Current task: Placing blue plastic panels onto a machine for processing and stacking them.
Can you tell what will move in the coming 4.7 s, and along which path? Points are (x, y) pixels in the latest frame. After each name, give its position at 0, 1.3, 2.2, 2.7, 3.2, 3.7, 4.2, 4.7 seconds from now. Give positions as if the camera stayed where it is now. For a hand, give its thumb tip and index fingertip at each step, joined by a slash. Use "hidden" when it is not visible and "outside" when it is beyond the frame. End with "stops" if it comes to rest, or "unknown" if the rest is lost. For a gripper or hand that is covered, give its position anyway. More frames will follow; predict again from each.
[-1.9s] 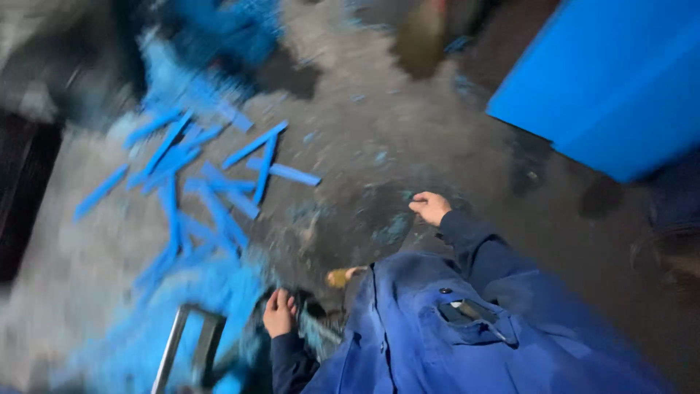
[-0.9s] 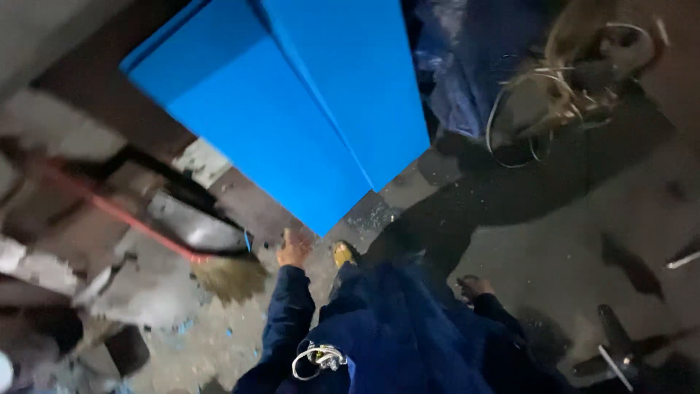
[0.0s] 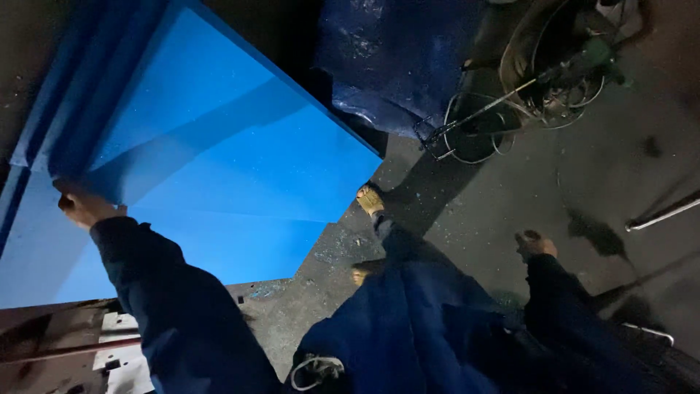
large blue plastic panel: (224, 137) outside (358, 343) (382, 372) (414, 363) outside outside outside
left hand: (54, 185)/(56, 187) outside outside outside outside outside outside outside
right hand: (517, 235)/(526, 233) (361, 364)/(337, 351) (339, 234)/(332, 230) (330, 323)/(334, 309) (364, 317)/(367, 298) (358, 362)/(349, 337) outside outside

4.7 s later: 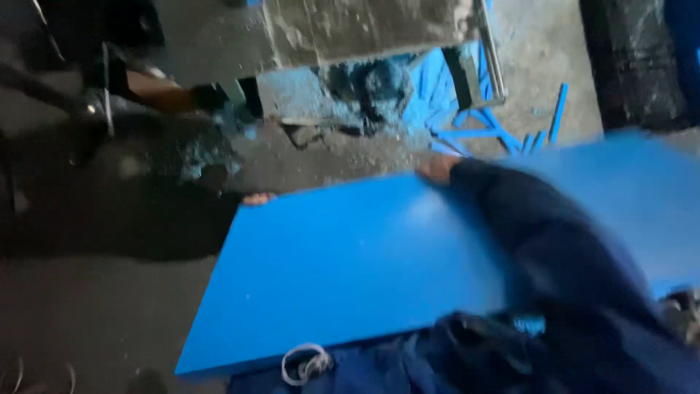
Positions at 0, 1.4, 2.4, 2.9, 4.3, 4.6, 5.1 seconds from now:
large blue plastic panel: (427, 260) (380, 80) outside outside outside stops
left hand: (203, 198)/(215, 182) (198, 238)/(193, 221) (187, 103)/(189, 66) (280, 7)/outside outside outside (301, 28)/outside
right hand: (423, 170)/(427, 173) outside (427, 113)/(414, 117) (461, 85)/(446, 90) (412, 36)/outside (365, 39)/outside (359, 43)/(366, 0)

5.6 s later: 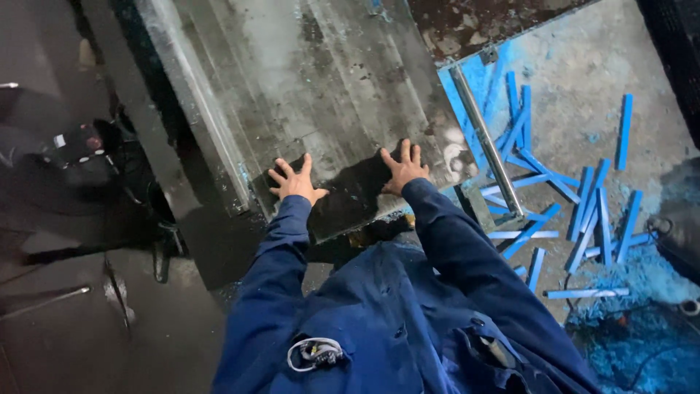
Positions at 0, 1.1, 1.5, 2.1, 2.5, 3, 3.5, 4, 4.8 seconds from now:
right hand: (383, 192)/(381, 151) (384, 198)/(382, 151) (386, 197)/(382, 150) (384, 197)/(382, 150) (384, 197)/(382, 150) (384, 198)/(383, 151) (384, 199)/(383, 151) (384, 198)/(383, 151) (388, 195)/(373, 136)

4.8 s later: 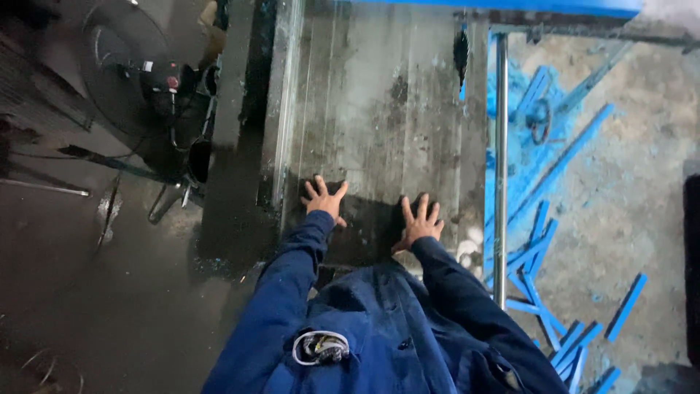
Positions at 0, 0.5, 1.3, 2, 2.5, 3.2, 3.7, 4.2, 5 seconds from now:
left hand: (343, 226)/(345, 182) (344, 224)/(346, 179) (341, 202)/(344, 178) (342, 215)/(344, 176) (344, 194)/(348, 175) (344, 214)/(347, 175) (343, 197)/(347, 176) (342, 226)/(345, 175) (349, 187)/(348, 171)

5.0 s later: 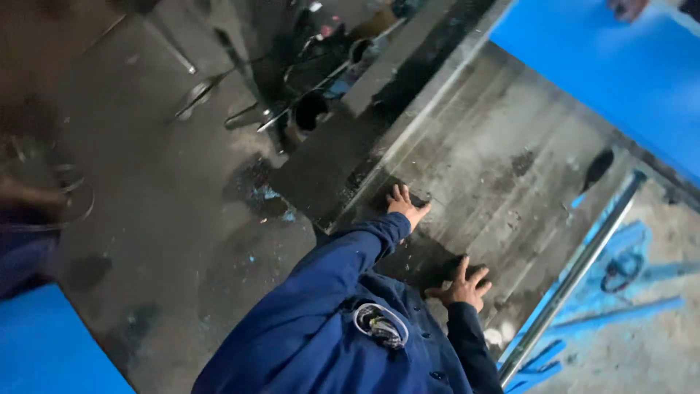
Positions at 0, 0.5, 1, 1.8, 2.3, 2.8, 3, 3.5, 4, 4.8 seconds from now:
left hand: (420, 213)/(429, 200) (422, 211)/(428, 202) (424, 219)/(411, 192) (394, 242)/(430, 203) stops
right hand: (427, 295)/(467, 256) (425, 295)/(464, 256) (428, 294)/(469, 259) (438, 285)/(462, 258) (427, 290)/(464, 260) stops

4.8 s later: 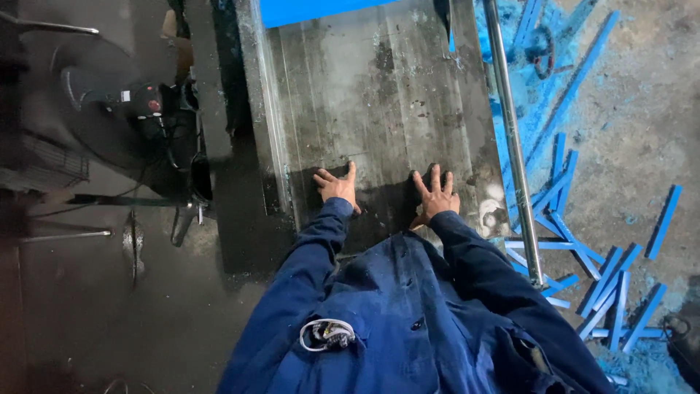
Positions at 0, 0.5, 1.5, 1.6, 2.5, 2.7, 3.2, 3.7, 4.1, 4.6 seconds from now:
large blue plastic panel: (312, 10) (312, 10) hidden hidden outside outside outside outside outside (406, 26)
left hand: (360, 214)/(350, 161) (361, 184)/(348, 152) unknown
right hand: (415, 230)/(415, 173) (409, 217)/(413, 169) (406, 207)/(412, 160) (407, 208)/(413, 160) (408, 209)/(415, 161) (408, 203)/(415, 160) (374, 43)/(387, 15) (373, 56)/(386, 31) (377, 75)/(390, 48) (379, 100)/(393, 72)

